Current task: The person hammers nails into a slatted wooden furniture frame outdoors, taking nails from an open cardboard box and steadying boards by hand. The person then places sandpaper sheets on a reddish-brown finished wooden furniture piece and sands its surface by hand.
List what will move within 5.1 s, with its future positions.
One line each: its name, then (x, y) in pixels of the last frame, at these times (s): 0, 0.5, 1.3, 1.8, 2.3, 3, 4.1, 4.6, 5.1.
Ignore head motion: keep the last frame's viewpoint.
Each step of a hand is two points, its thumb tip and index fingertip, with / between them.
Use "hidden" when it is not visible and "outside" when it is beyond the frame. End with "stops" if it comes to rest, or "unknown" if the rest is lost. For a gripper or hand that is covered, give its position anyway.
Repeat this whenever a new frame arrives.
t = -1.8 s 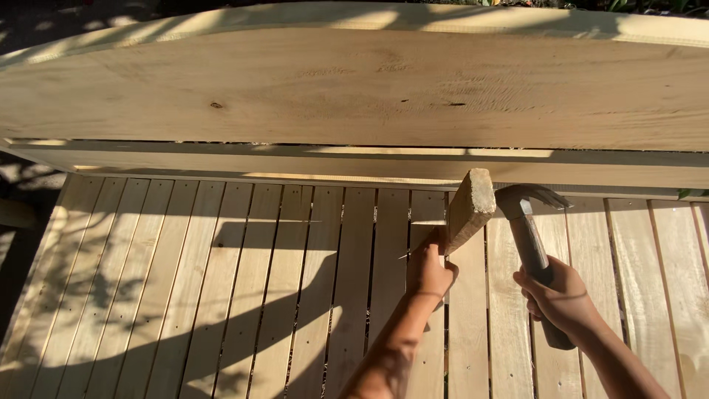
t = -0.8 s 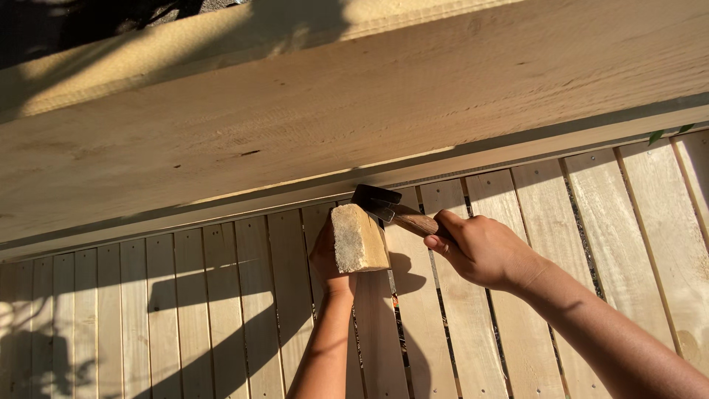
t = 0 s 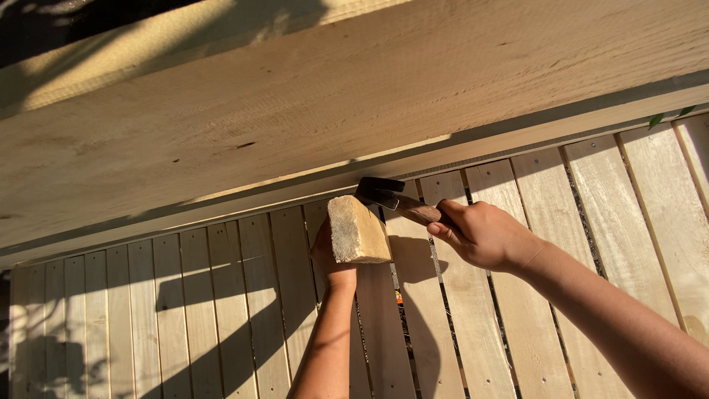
claw hammer with wooden handle: (412, 208) (423, 209) (410, 210) (411, 213) (402, 211) (400, 212) (316, 261) (168, 315) outside
wooden block offcut: (357, 231) (355, 233) (358, 229) (355, 226) (353, 225) (352, 220) (251, 254) (117, 313) outside
left hand: (347, 221)/(337, 207) (342, 224)/(334, 210) (343, 218)/(334, 204) (322, 225)/(331, 205) (336, 227)/(327, 207) (385, 261)/(363, 225) (264, 302)/(234, 289) (139, 342)/(97, 346) outside
right hand: (425, 222)/(443, 220) (436, 228)/(446, 223) (423, 226)/(442, 223) (424, 230)/(444, 236) (421, 233)/(445, 239) (411, 230)/(432, 233) (328, 293)/(330, 283) (167, 348)/(183, 343) outside

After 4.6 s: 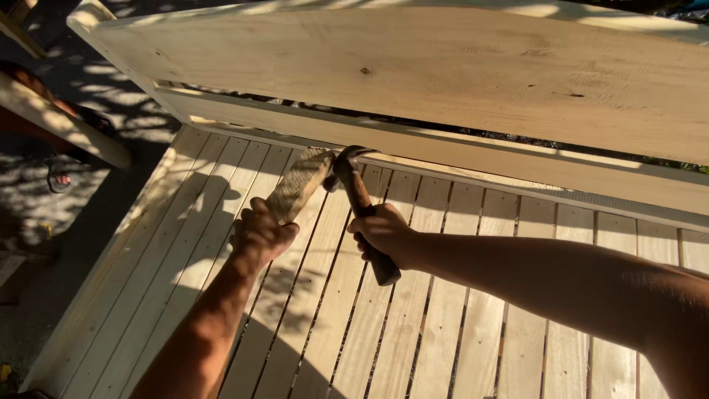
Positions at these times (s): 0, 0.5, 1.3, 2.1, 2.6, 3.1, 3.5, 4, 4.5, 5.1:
claw hammer with wooden handle: (361, 205) (244, 260) (88, 318) (67, 349) (74, 317) (240, 211) (486, 232) (541, 263) (544, 264) (543, 245)
wooden block offcut: (291, 194) (214, 235) (181, 289) stops
small metal nail: hidden hidden hidden hidden hidden hidden (423, 207) (465, 205) (501, 202) (503, 205)
left hand: (294, 222)/(263, 209) (216, 265)/(188, 255) (15, 333)/(22, 331) (29, 388)/(35, 384) (1, 379)/(6, 379) (215, 233)/(217, 232) (422, 205)/(421, 202) (494, 197)/(493, 194) (502, 201)/(499, 200) (500, 202)/(502, 204)
right hand: (348, 227)/(356, 231) (224, 281)/(231, 282) (83, 348)/(91, 343) (64, 379)/(72, 375) (67, 344)/(81, 340) (226, 235)/(232, 236) (461, 250)/(470, 255) (516, 279)/(524, 282) (519, 282)/(527, 283) (535, 257)/(536, 277)

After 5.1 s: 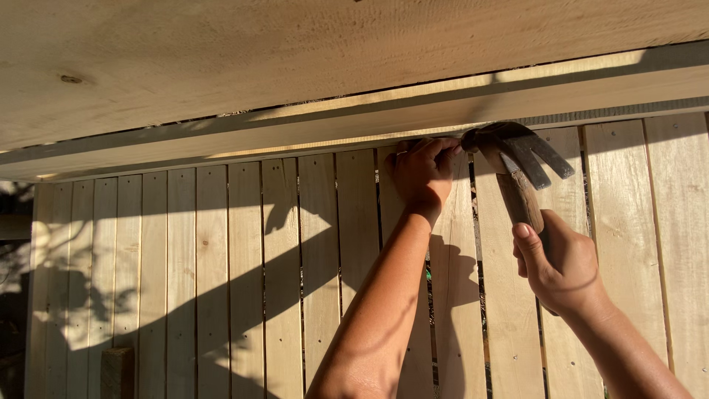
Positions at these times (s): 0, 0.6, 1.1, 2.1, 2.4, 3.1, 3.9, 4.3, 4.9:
claw hammer with wooden handle: (521, 199) (528, 196) (540, 182) (493, 187) (516, 176) (508, 189) (558, 217) (503, 185) (552, 220)
left hand: (451, 147)/(455, 148) (436, 158)/(445, 150) (436, 182)/(451, 169) (443, 173)/(444, 161) (433, 177)/(441, 168) (420, 188)/(435, 176) (461, 218)/(432, 172) (458, 213)/(429, 167) (455, 218)/(428, 170)
right hand: (513, 224)/(521, 243) (519, 218)/(529, 242) (532, 214)/(535, 236) (490, 201)/(509, 226) (504, 203)/(524, 225) (505, 190)/(510, 220) (560, 217)/(548, 244) (495, 185)/(505, 215) (548, 220)/(543, 248)

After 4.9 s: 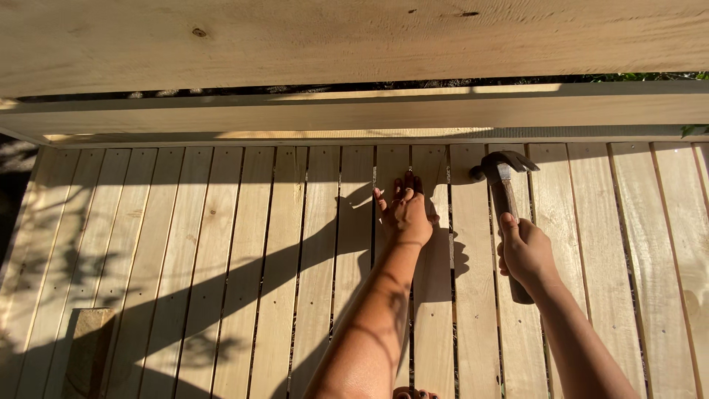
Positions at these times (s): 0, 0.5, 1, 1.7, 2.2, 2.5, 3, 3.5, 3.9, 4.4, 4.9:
claw hammer with wooden handle: (506, 213) (494, 184) (488, 187) (415, 169) (422, 172) (410, 178) (378, 171) (347, 163) (310, 153) (316, 159) (293, 152)
left hand: (434, 214)/(415, 174) (439, 210)/(416, 184) (423, 214)/(413, 174) (395, 230)/(361, 188) (389, 223)/(364, 189) (349, 217)/(331, 187) (346, 216)/(326, 196) (321, 208)/(300, 184) (314, 216)/(293, 190) (267, 206)/(256, 192) (263, 218)/(249, 198)
right hand: (504, 211)/(500, 237) (490, 183)/(500, 209) (481, 189)/(487, 216) (412, 174)/(426, 189) (417, 175)/(433, 194) (406, 183)/(421, 208) (372, 172)/(389, 194) (340, 164)/(362, 173) (311, 163)/(329, 164) (309, 161)/(331, 181) (290, 158)/(311, 171)

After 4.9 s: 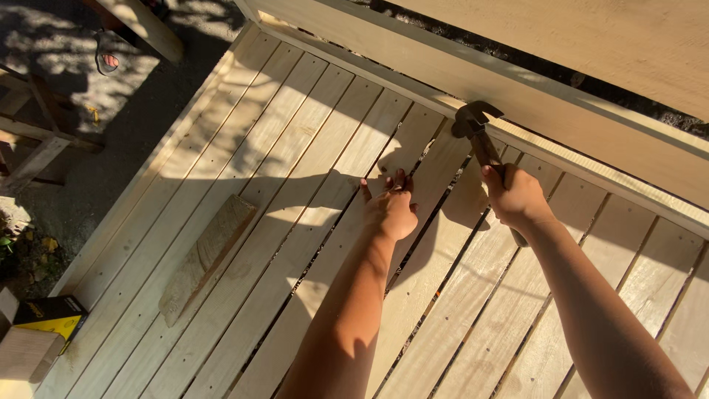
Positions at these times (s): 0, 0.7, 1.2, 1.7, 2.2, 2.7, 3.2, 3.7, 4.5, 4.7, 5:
claw hammer with wooden handle: (490, 161) (449, 129) (408, 108) (228, 174) (311, 229) (345, 231) (321, 211) (353, 245) (307, 209) (251, 156) (285, 201)
wooden block offcut: (207, 258) (207, 258) (207, 258) (207, 258) (209, 247) (217, 247) (212, 257) (232, 262) (205, 252) (187, 261) (177, 260)
left hand: (410, 208)/(404, 179) (382, 200)/(380, 183) (200, 170)/(209, 152) (215, 218)/(216, 184) (250, 235)/(242, 201) (255, 245)/(243, 206) (245, 245)/(243, 211) (271, 271)/(279, 238) (246, 236)/(244, 217) (227, 242)/(225, 209) (223, 244)/(216, 209)
right hand: (486, 167)/(494, 191) (447, 139)/(460, 167) (400, 138)/(420, 144) (222, 200)/(245, 206) (301, 238)/(314, 247) (333, 254)/(341, 264) (313, 219)/(325, 237) (350, 255)/(360, 274) (298, 215)/(310, 234) (240, 188)/(267, 197) (277, 207)/(295, 224)

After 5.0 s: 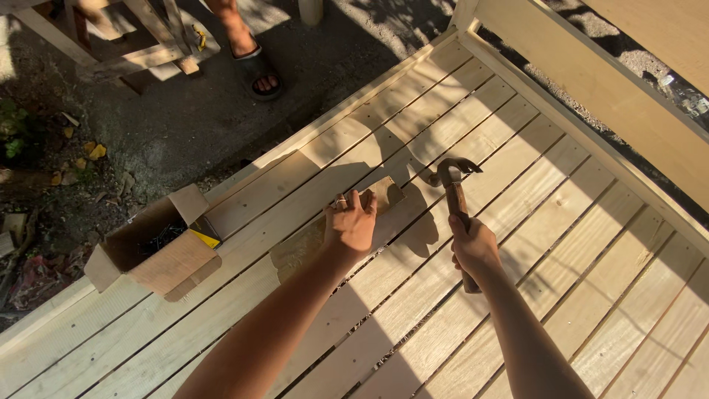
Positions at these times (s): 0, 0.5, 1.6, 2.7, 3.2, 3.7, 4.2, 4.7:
claw hammer with wooden handle: (458, 211) (431, 185) (406, 165) (388, 141) (392, 151) (331, 131) (289, 172) (304, 192)
wooden block offcut: (336, 229) (337, 221) (317, 194) (307, 184) (315, 185) (288, 209) (261, 298) (248, 319)
left hand: (364, 228)/(369, 192) (361, 218)/(367, 186) (337, 194)/(338, 158) (326, 187)/(322, 150) (338, 185)/(327, 148) (299, 227)/(304, 205) (288, 284)/(270, 252) (267, 301)/(241, 271)
right hand: (451, 213)/(455, 234) (425, 183)/(431, 199) (400, 172)/(410, 186) (382, 141)/(396, 157) (384, 149)/(392, 171) (317, 135)/(341, 148) (297, 182)/(308, 186) (313, 203)/(327, 204)

